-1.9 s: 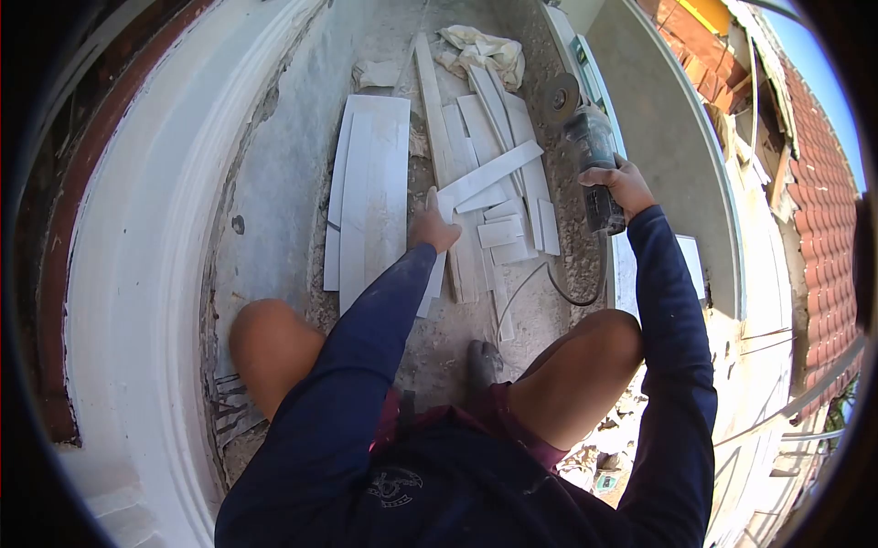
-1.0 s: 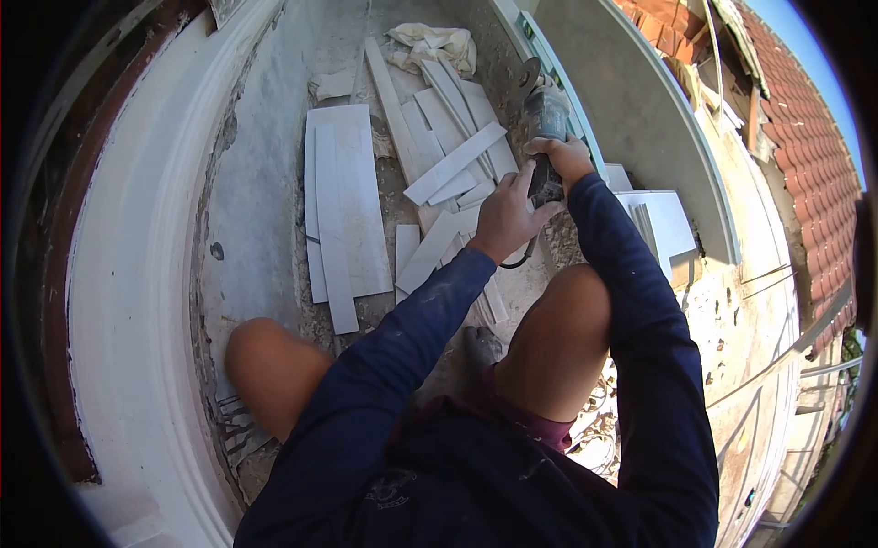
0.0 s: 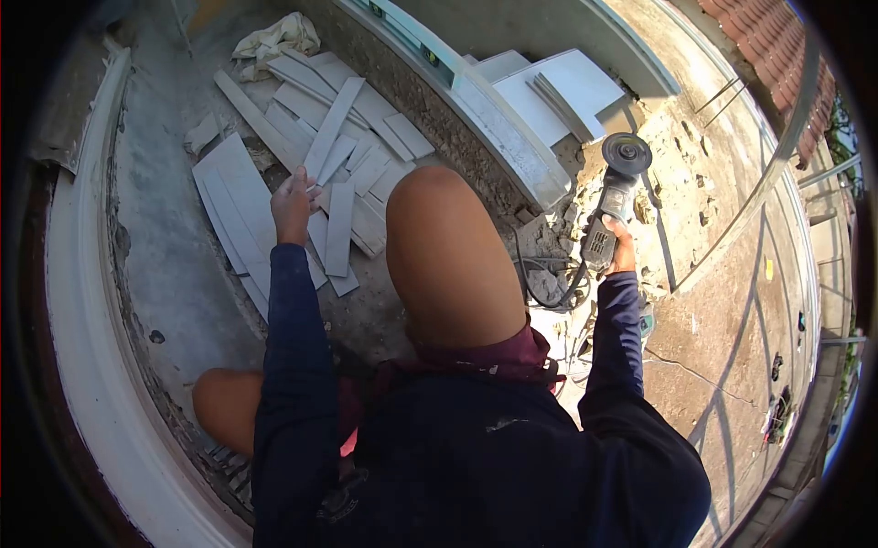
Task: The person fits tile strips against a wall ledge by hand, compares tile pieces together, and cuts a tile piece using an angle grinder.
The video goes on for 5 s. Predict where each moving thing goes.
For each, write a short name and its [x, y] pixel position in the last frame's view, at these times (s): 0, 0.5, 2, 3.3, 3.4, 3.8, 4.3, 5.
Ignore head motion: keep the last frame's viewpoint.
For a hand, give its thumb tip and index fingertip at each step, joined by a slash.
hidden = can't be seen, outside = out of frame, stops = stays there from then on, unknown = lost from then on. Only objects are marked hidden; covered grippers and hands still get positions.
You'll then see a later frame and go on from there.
angle grinder: [615, 199] [581, 241] hidden [570, 249] [570, 249] [570, 249] [570, 249] hidden
short white tile piece: [324, 244] [324, 244] [324, 244] [549, 61] [559, 88] [530, 110] [520, 98] hidden
left hand: [300, 168]/[307, 173] [310, 247]/[311, 250] [347, 266]/[317, 261] [330, 185]/[320, 183] [328, 190]/[321, 190] [327, 219]/[321, 218] [325, 231]/[317, 231] [301, 187]/[298, 190]
right hand: [605, 221]/[600, 216] [588, 241]/[576, 239] [534, 149]/[579, 116] [548, 58]/[554, 46] [555, 84]/[565, 73] [528, 131]/[540, 113] [516, 106]/[535, 90] [348, 230]/[338, 192]

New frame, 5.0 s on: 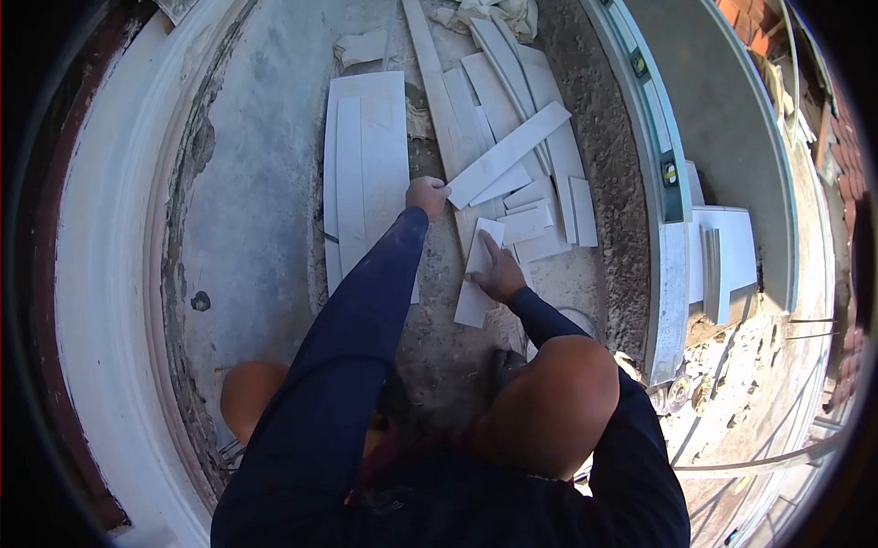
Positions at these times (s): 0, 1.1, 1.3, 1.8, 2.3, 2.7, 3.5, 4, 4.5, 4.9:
long white tile strip: [508, 153] [482, 134] [419, 129] [371, 129] [327, 104] [328, 72] [278, 113] [324, 66] [339, 152] [353, 152]
short white tile strip: [477, 273] [671, 108] [612, 73] [452, 129] [417, 171] [389, 161] [304, 252] [330, 184] [310, 248] [302, 246]
left hand: [448, 190]/[441, 187] [486, 166]/[481, 126] [445, 185]/[431, 146] [368, 176]/[376, 132] [343, 171]/[355, 133] [360, 174]/[373, 125] [135, 243]/[195, 126] [204, 245]/[285, 108] [135, 336]/[172, 152] [162, 438]/[156, 221]
right hand: [474, 274]/[486, 228] [752, 108]/[735, 99] [703, 96]/[681, 76] [555, 153]/[542, 131] [524, 221]/[580, 87] [435, 260]/[464, 152] [356, 357]/[361, 245] [364, 316]/[371, 197] [362, 330]/[348, 212] [367, 343]/[337, 215]

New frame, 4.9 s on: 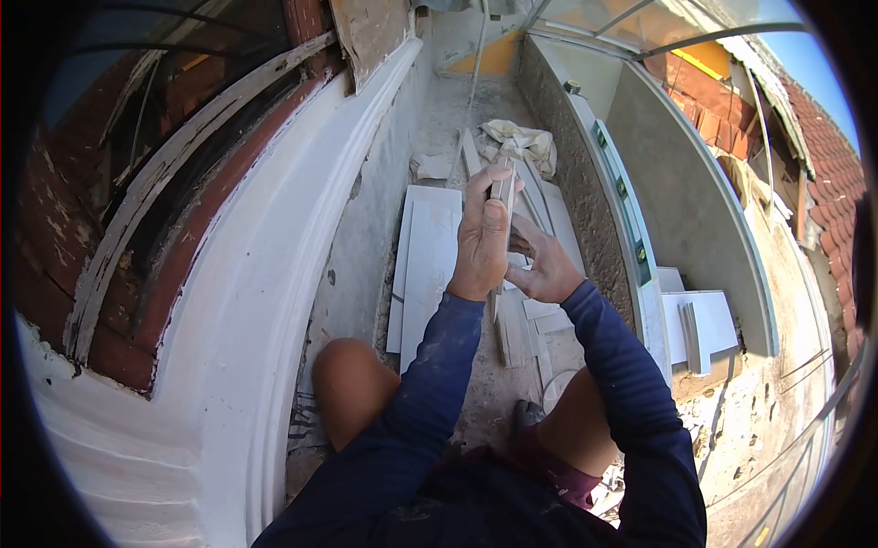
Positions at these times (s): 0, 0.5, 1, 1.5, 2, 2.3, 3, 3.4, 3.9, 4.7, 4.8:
long white tile strip: [498, 199] [498, 199] [497, 207] [497, 214] [490, 217] [496, 220] [466, 209] hidden hidden [538, 265] [536, 266]
short white tile strip: [509, 203] [509, 206] [508, 212] [506, 219] [500, 220] [505, 224] [500, 219] [504, 213] [518, 209] [528, 235] [524, 235]
left hand: [491, 205]/[502, 169] [493, 210]/[503, 181] [522, 206]/[502, 176] [520, 210]/[508, 186] [506, 206]/[497, 188] [514, 210]/[507, 192] [490, 200]/[474, 174] [480, 191]/[464, 166] [501, 191]/[485, 162] [528, 192]/[524, 174] [515, 188]/[509, 174]
right hand: [500, 268]/[500, 212] [500, 274]/[501, 213] [506, 272]/[510, 210] [509, 272]/[513, 207] [502, 271]/[504, 208] [496, 272]/[500, 230] [517, 254]/[525, 221] [541, 249]/[550, 221] [559, 239]/[566, 208] [539, 260]/[540, 244] [536, 259]/[538, 243]

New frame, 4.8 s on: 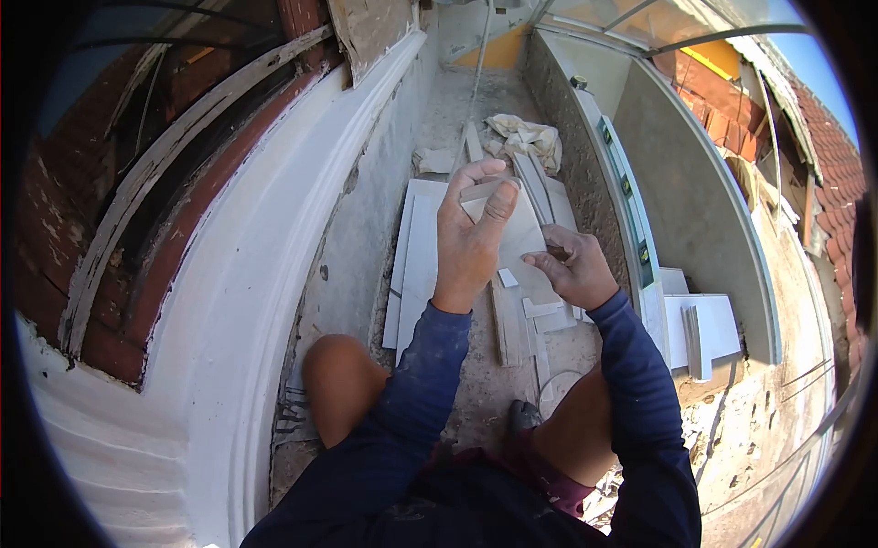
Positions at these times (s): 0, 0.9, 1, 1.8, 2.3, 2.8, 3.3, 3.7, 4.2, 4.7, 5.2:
long white tile strip: [528, 267] [521, 227] [522, 225] [538, 219] [540, 218] [534, 209] [547, 219] [534, 211] [535, 238] [502, 270] [491, 288]
short white tile strip: [516, 234] [521, 239] [522, 235] [537, 228] [540, 228] [534, 225] [546, 230] [536, 226] hidden hidden hidden
left hand: [505, 185]/[501, 170] [481, 197]/[513, 183] [480, 196]/[515, 184] [499, 208]/[542, 208] [506, 218]/[541, 205] [494, 207]/[529, 189] [511, 225]/[546, 209] [512, 211]/[534, 197] [533, 210]/[536, 172] [504, 276]/[500, 265] [461, 293]/[457, 286]
right hand: [530, 260]/[532, 243] [531, 253]/[535, 233] [532, 252]/[536, 232] [542, 237]/[547, 213] [544, 237]/[550, 214] [542, 243]/[549, 218] [545, 239]/[551, 213] [545, 242]/[549, 219] [544, 254]/[542, 236] [521, 281]/[514, 267] [568, 247]/[569, 218]

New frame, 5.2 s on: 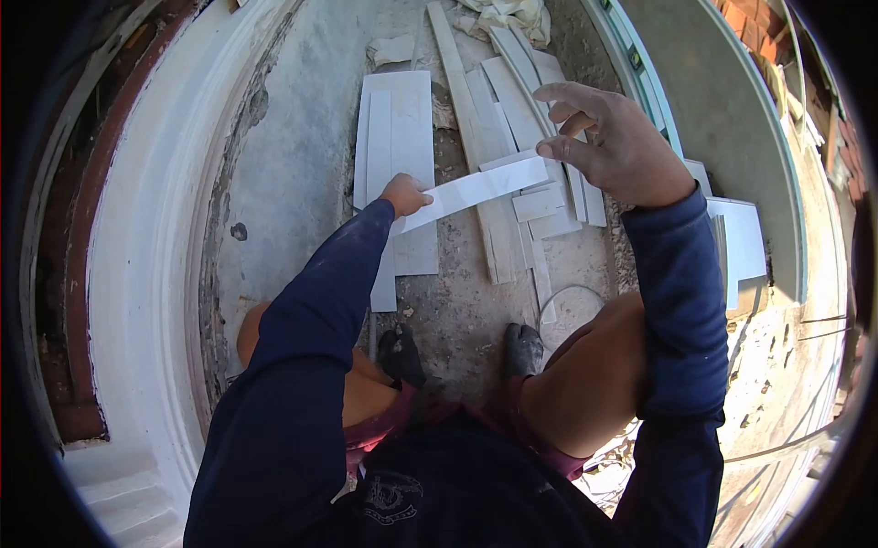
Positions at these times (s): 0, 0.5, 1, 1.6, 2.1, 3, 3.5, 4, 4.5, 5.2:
angle grinder: hidden hidden hidden hidden hidden hidden [657, 386] [654, 390] [731, 359] [575, 159]
long white tile strip: [469, 190] [464, 199] [463, 198] [456, 202] [447, 205] [462, 196] [477, 237] stops
left hand: [430, 203]/[426, 193] [430, 211]/[426, 206] [449, 222]/[439, 190] [440, 203]/[436, 197] [387, 227]/[371, 231] [392, 231]/[388, 235] [491, 95]/[496, 88] [383, 59]/[408, 42] [550, 139]/[555, 131] [558, 248]/[548, 205]
right hand: [546, 147]/[547, 99] [527, 160]/[525, 119] [526, 169]/[524, 128] [524, 181]/[513, 143] [492, 171]/[489, 139] [548, 115]/[545, 86] [679, 400]/[680, 400] [662, 386]/[651, 386] [700, 377]/[705, 369] [556, 187]/[561, 180]

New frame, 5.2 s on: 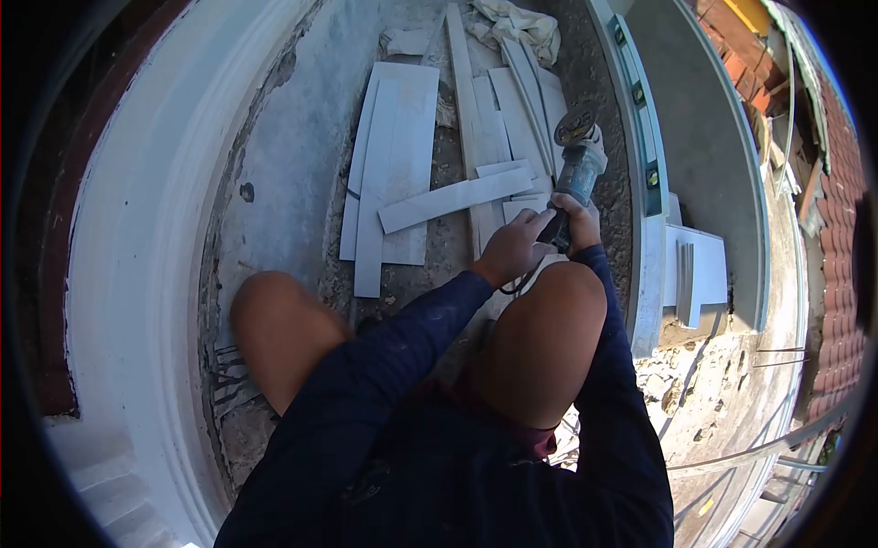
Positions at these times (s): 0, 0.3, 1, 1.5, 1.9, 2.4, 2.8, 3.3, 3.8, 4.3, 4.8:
angle grinder: [576, 175] [563, 194] [550, 220] [524, 227] [522, 226] [520, 223] [510, 196] [531, 227] [531, 228] [525, 228] [539, 233]
left hand: [553, 252]/[548, 212] [545, 262]/[542, 227] [466, 194]/[455, 181] [448, 200]/[440, 188] [447, 199]/[442, 186] [448, 198]/[445, 187] [450, 204]/[443, 186] [443, 259]/[437, 225] [426, 215]/[428, 192] [426, 216]/[430, 188] [437, 219]/[443, 192]
right hand: [557, 197]/[560, 192] [547, 214]/[548, 213] [544, 253]/[546, 240] [528, 260]/[528, 245] [527, 259]/[527, 243] [525, 256]/[525, 240] [514, 226]/[515, 214] [536, 262]/[536, 246] [536, 263]/[537, 247] [529, 264]/[530, 250] [541, 270]/[542, 252]

